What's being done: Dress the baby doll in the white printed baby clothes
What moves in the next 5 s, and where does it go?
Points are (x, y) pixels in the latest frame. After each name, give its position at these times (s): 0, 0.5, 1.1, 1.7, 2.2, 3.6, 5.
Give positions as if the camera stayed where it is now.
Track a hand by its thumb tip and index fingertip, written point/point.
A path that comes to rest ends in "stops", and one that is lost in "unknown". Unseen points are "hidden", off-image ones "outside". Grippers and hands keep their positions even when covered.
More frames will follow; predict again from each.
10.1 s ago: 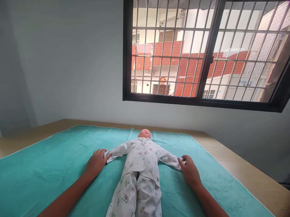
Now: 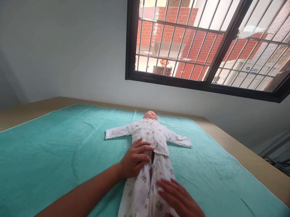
left hand: (144, 159)/(150, 164) (146, 158)/(153, 156) (149, 118)/(148, 120) (151, 116)/(150, 118) (153, 118)/(152, 120) (152, 118)/(152, 118) (151, 121)/(149, 118)

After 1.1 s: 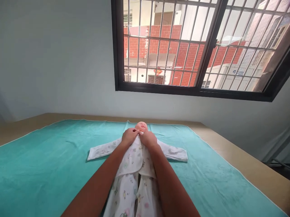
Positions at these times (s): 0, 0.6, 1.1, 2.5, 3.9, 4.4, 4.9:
right hand: (140, 131)/(143, 133) (143, 125)/(142, 129) (143, 128)/(142, 131) (142, 129)/(143, 132) (142, 133)/(144, 133) stops

